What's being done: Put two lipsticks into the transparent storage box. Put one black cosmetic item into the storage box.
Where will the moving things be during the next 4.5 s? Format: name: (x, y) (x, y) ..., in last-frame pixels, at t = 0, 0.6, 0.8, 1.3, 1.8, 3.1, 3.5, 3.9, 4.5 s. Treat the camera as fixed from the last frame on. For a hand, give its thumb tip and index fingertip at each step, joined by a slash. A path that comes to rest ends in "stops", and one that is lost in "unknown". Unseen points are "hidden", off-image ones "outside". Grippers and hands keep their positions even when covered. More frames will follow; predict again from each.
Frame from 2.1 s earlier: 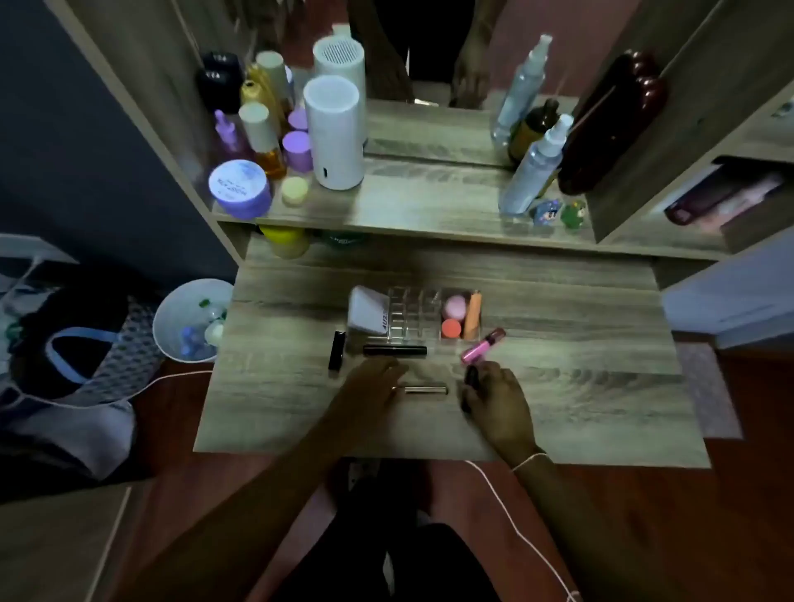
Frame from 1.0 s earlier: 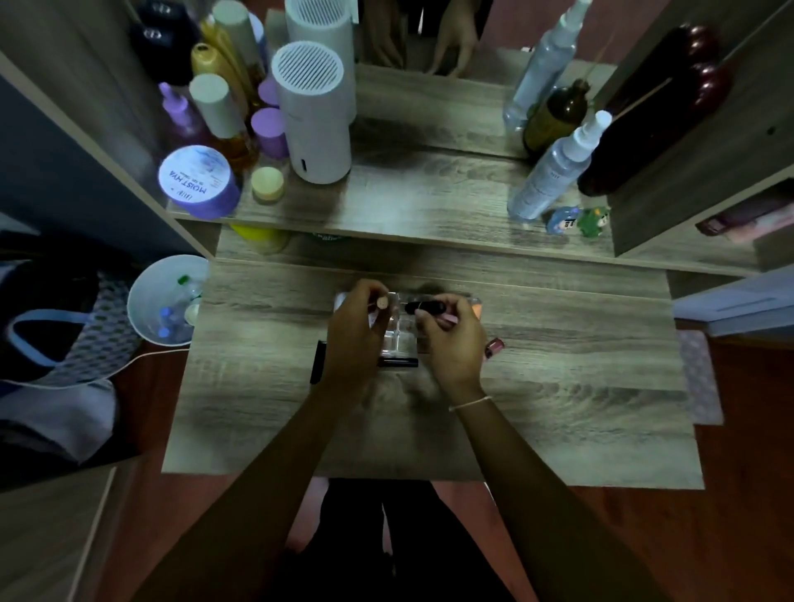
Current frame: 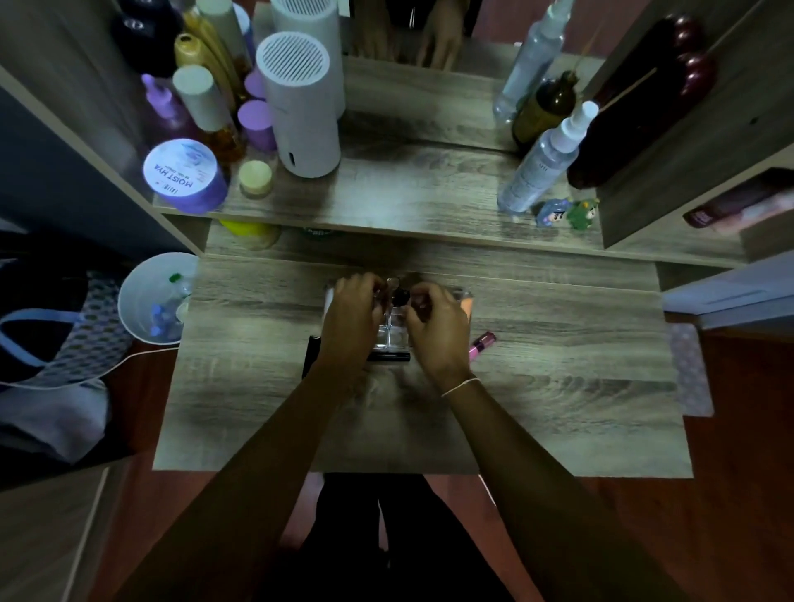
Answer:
long black cosmetic tube: (382, 356) (382, 356) (384, 357) (381, 385) (381, 361) (378, 308) stops
pink lip gloss tube: (479, 346) (479, 346) (470, 355) (478, 380) (453, 375) (429, 312) (418, 311) (397, 311) (397, 311)
left hand: (380, 302)/(379, 288) (378, 328)/(368, 309) (385, 382)/(386, 366) (374, 418)/(376, 394) (385, 368)/(387, 348) (385, 317)/(374, 297) (362, 328)/(344, 304) (324, 346)/(306, 327) (326, 368)/(306, 345)
right hand: (406, 309)/(411, 291) (451, 341)/(455, 335) (471, 362)/(472, 358) (469, 400)/(481, 394) (439, 391)/(449, 391) (411, 323)/(424, 313) (404, 315)/(416, 305) (408, 325)/(419, 314) (395, 405)/(398, 389)

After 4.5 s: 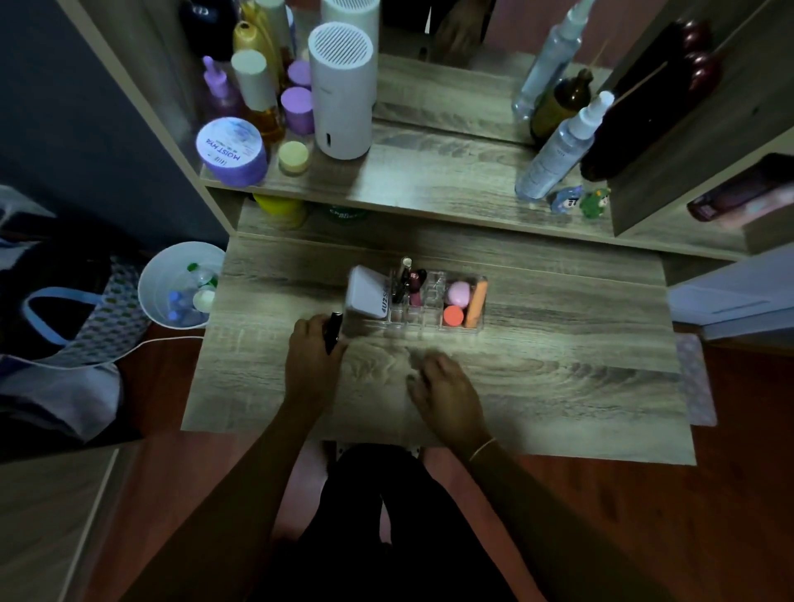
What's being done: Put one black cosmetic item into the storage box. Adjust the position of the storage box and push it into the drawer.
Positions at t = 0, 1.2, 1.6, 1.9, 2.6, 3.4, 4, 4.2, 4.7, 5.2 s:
square black lipstick: (333, 331) (396, 300) (398, 307) stops
left hand: (347, 342)/(328, 320) (402, 305)/(397, 292) (396, 314)/(395, 300) (392, 317)/(392, 297) (369, 341)/(366, 319) (402, 323)/(401, 276) (400, 327)/(395, 278) (399, 327)/(396, 277) (390, 327)/(409, 278) (390, 329)/(404, 281)
right hand: (412, 379)/(415, 364) (410, 390)/(419, 352) (409, 390)/(420, 353) (408, 391)/(420, 352) (443, 320)/(445, 306) (419, 298)/(424, 276) (419, 299)/(426, 278) (425, 302)/(429, 279) (445, 302)/(440, 270) (449, 307)/(445, 275)

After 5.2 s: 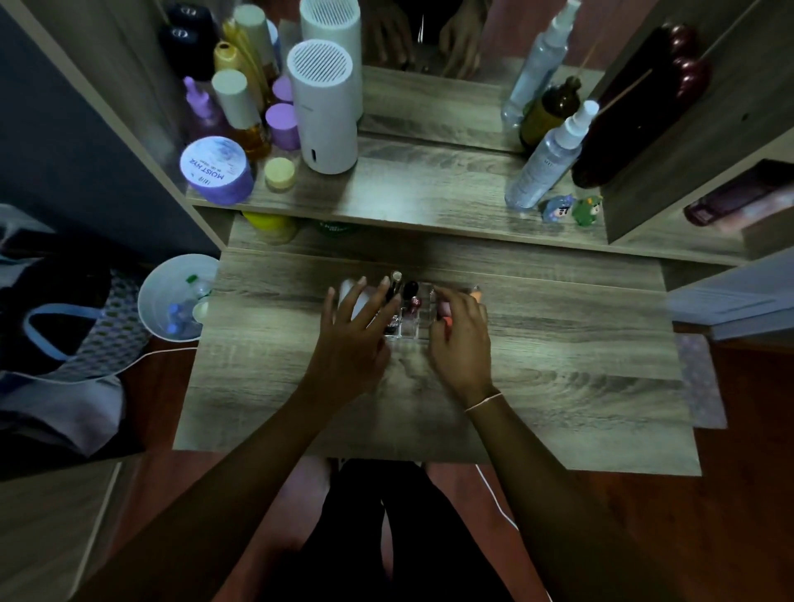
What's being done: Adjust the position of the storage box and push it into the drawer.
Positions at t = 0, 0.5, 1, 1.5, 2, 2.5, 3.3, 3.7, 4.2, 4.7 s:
slim gold lipstick: (396, 279) (396, 279) (396, 279) (396, 279) (399, 282) (443, 287) (546, 295) (565, 289) (573, 286) (575, 285)
short black lipstick: (411, 288) (411, 288) (411, 288) (411, 288) (413, 290) (455, 297) (551, 302) (569, 297) (577, 294) (578, 292)
long black cosmetic tube: (393, 298) (393, 298) (393, 298) (393, 298) (393, 300) (431, 307) (523, 316) (544, 311) (554, 308) (557, 307)
pink lip gloss tube: (413, 304) (413, 304) (413, 304) (413, 304) (416, 308) (462, 315) (563, 320) (582, 313) stops
square black lipstick: (391, 328) (391, 328) (391, 328) (391, 328) (394, 325) (440, 330) (545, 333) (565, 327) (572, 325) (571, 324)
transparent cosmetics storage box: (408, 312) (408, 312) (408, 312) (409, 312) (411, 312) (449, 318) (541, 323) (559, 317) (569, 314) (572, 313)
left hand: (380, 344)/(394, 295) (385, 349)/(397, 299) (361, 331)/(331, 280) (362, 357)/(333, 301) (363, 362)/(338, 300) (402, 362)/(383, 300) (493, 365)/(477, 304) (515, 359)/(502, 315) (525, 360)/(510, 303) (528, 360)/(513, 298)
right hand: (441, 320)/(436, 287) (442, 321)/(438, 290) (457, 331)/(480, 303) (438, 352)/(482, 327) (441, 352)/(481, 330) (478, 356)/(522, 342) (566, 357)/(607, 348) (588, 350)/(626, 339) (597, 344)/(636, 335) (596, 345)/(639, 332)

